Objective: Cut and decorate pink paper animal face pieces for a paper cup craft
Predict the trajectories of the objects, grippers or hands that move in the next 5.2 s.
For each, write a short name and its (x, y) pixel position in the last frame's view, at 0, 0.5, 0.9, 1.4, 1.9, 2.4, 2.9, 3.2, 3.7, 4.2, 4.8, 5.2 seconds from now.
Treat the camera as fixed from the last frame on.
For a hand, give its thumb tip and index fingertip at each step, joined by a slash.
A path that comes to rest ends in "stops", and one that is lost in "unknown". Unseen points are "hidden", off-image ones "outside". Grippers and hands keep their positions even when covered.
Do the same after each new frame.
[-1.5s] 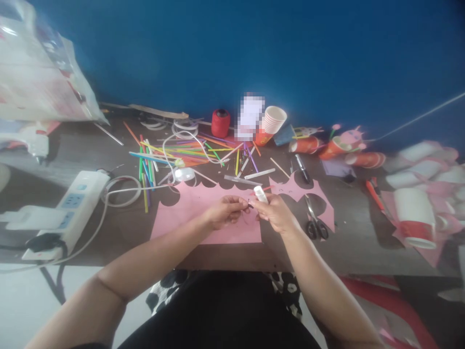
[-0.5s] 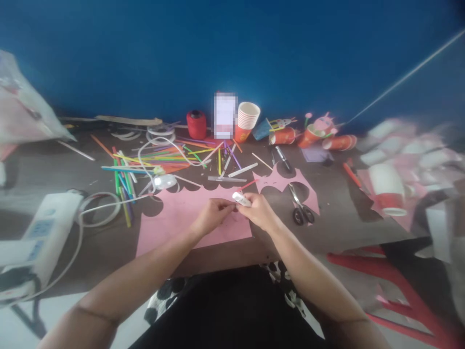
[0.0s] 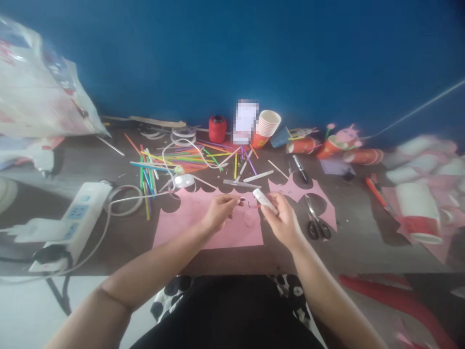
white glue tube: (264, 201) (257, 208) (257, 207) (258, 204) stops
right hand: (262, 208)/(262, 199) (257, 213)/(255, 206) (258, 211)/(256, 205) (258, 208)/(255, 203) stops

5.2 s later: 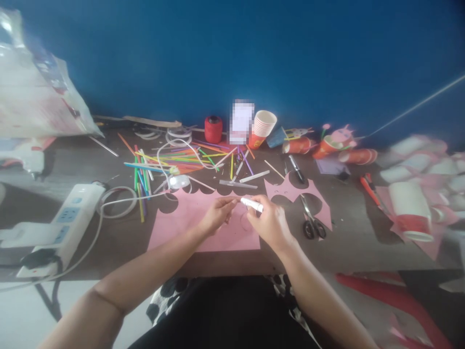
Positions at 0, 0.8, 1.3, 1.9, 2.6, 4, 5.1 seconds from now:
white glue tube: (252, 205) (253, 204) (250, 205) (249, 207) (248, 208) (271, 195) (273, 187)
small pink paper piece with dark marking: (238, 201) (239, 200) (236, 199) (235, 201) (235, 202) (239, 204) (243, 212)
left hand: (239, 200)/(243, 200) (239, 200)/(241, 201) (238, 198)/(241, 200) (234, 195)/(243, 198) (236, 196)/(244, 199) (238, 200)/(239, 205) (245, 210)/(246, 220)
right hand: (253, 208)/(250, 201) (254, 208)/(252, 202) (251, 209)/(249, 202) (251, 211)/(248, 205) (251, 212)/(248, 206) (271, 198)/(271, 192) (252, 203)/(251, 206)

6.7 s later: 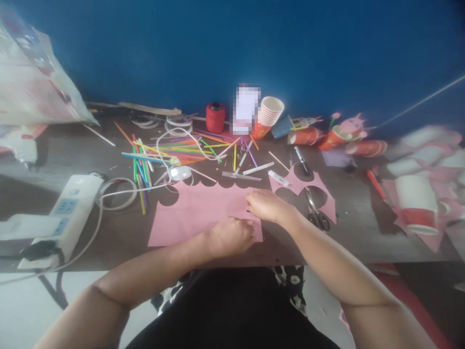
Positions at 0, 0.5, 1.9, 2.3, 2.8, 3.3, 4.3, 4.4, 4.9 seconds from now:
small pink paper piece with dark marking: hidden hidden hidden (248, 215) (247, 216) (253, 213) (249, 202) (249, 202) (247, 205)
tiny pink paper cutout: hidden hidden hidden hidden hidden hidden (330, 203) (330, 204) (317, 223)
left hand: (253, 238)/(249, 232) (252, 237)/(248, 233) (253, 233)/(245, 228) (253, 233)/(247, 224) (253, 234)/(247, 225) (251, 217)/(253, 213) (247, 206)/(249, 207) stops
right hand: (249, 208)/(252, 209) (251, 209)/(251, 209) (251, 207)/(250, 207) (258, 208)/(254, 209) (254, 214)/(249, 214) (264, 219)/(254, 213) (332, 207)/(325, 203) (331, 207)/(324, 204) (325, 225)/(317, 221)

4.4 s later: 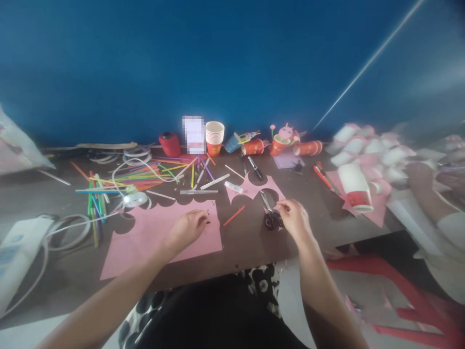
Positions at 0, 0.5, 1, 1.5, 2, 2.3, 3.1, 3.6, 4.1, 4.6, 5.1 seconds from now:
small pink paper piece with dark marking: (206, 217) (203, 221) (197, 223) (199, 232) (203, 234) (216, 239) (212, 231) (210, 230) (211, 238) stops
tiny pink paper cutout: (279, 205) (271, 225) (268, 224) (269, 223) (271, 223) (239, 235) (220, 229) (216, 227) (215, 235) hidden hidden
short red straw: (234, 216) (234, 216) (234, 216) (234, 216) (234, 216) (234, 216) (250, 228) (246, 236) stops
left hand: (204, 221)/(207, 221) (203, 221)/(204, 220) (197, 225)/(201, 224) (200, 234)/(202, 233) (205, 236)/(207, 236) (216, 243)/(219, 237) (212, 226)/(212, 230) (210, 229)/(213, 231) (210, 235)/(216, 236) (209, 235)/(211, 239) (210, 237)/(212, 240)
right hand: (280, 208)/(275, 206) (277, 225)/(271, 223) (271, 226)/(268, 223) (272, 226)/(269, 223) (277, 228)/(275, 229) (244, 234)/(247, 238) (220, 229)/(220, 232) (217, 227)/(220, 232) (216, 238)/(215, 239) (219, 234)/(219, 236) (215, 232)/(220, 238)

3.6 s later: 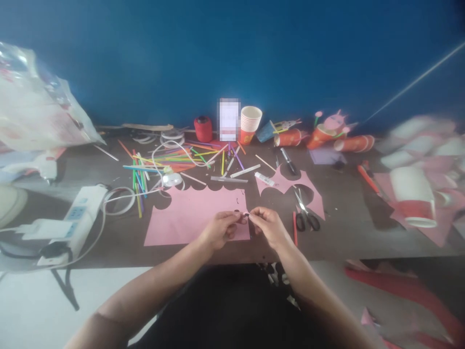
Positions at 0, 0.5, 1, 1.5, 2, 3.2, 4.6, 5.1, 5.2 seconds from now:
white glue tube: (264, 179) (264, 179) (264, 179) (264, 179) (264, 179) (264, 179) (264, 215) (258, 219) (258, 218)
small pink paper piece with dark marking: (242, 216) (242, 224) (241, 223) (243, 225) (244, 226) (243, 227) (237, 213) (242, 216) (242, 216)
left hand: (242, 215)/(244, 218) (242, 221)/(245, 223) (241, 221)/(242, 225) (242, 223)/(243, 227) (242, 223)/(243, 227) (241, 224)/(244, 231) (236, 210)/(238, 212) (241, 212)/(244, 217) (241, 213)/(245, 218)
right hand: (249, 214)/(250, 220) (246, 225)/(245, 226) (251, 221)/(250, 223) (247, 219)/(251, 225) (246, 218)/(250, 225) (245, 223)/(247, 229) (265, 219)/(267, 214) (257, 223)/(259, 218) (257, 222)/(259, 217)

